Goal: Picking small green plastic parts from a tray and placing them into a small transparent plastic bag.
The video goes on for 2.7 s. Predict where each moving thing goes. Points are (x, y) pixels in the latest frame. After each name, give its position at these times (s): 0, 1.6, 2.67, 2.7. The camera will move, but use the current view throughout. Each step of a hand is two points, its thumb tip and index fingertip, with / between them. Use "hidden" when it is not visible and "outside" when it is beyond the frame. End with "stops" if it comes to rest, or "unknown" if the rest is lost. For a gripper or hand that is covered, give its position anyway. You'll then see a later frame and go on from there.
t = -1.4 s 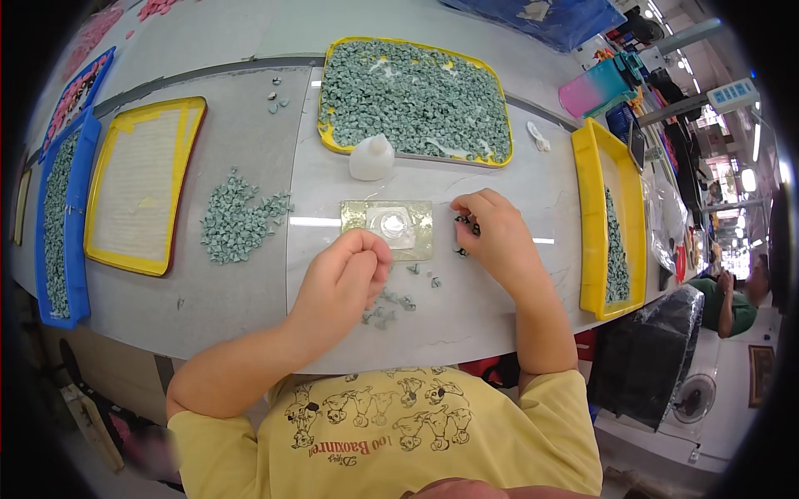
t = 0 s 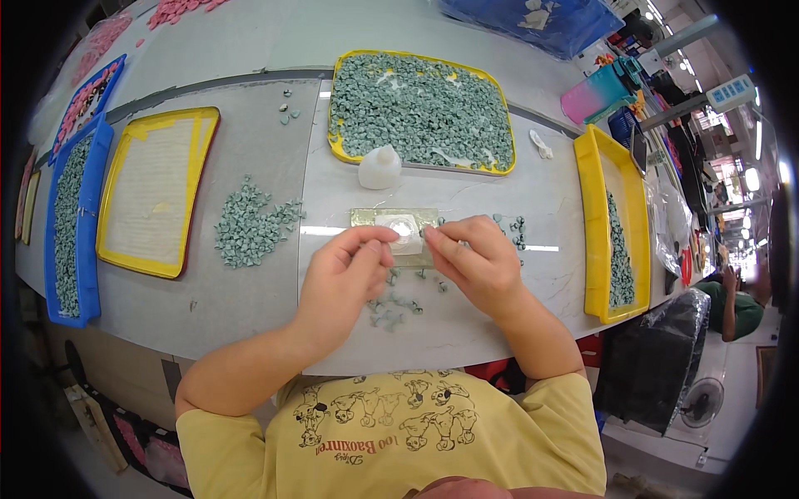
small green plastic part: (424, 231) (390, 258) hidden hidden
left hand: (381, 245)/(399, 246) (375, 241)/(375, 262) (400, 267)/(387, 285) (401, 269)/(386, 286)
right hand: (436, 253)/(432, 237) (404, 266)/(398, 257) (455, 227)/(453, 217) (457, 231)/(455, 220)

